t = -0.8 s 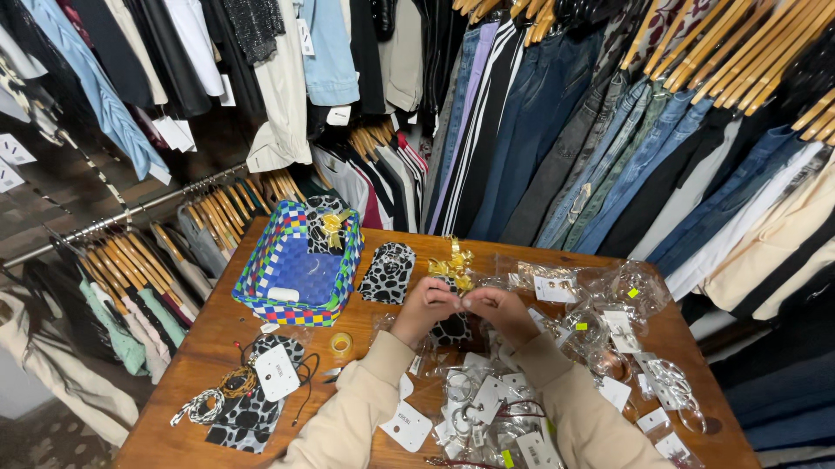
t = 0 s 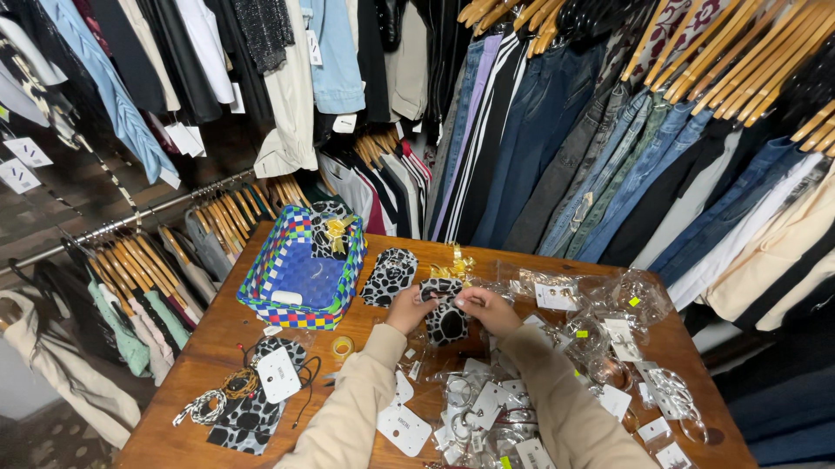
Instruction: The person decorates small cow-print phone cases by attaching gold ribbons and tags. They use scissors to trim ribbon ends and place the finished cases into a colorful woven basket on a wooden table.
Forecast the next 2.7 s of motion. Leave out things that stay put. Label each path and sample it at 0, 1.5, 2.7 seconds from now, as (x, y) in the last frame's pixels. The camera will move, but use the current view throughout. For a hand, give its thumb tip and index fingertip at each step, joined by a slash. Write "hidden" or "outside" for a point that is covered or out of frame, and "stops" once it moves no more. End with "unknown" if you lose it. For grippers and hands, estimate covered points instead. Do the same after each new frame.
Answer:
black and white cow-print pouch: (445, 313) (449, 304) (429, 322)
left hand: (440, 305)/(437, 299) (450, 293)/(450, 289) (422, 304)/(423, 308)
right hand: (455, 304)/(453, 297) (454, 295)/(451, 289) (463, 265)/(465, 262)

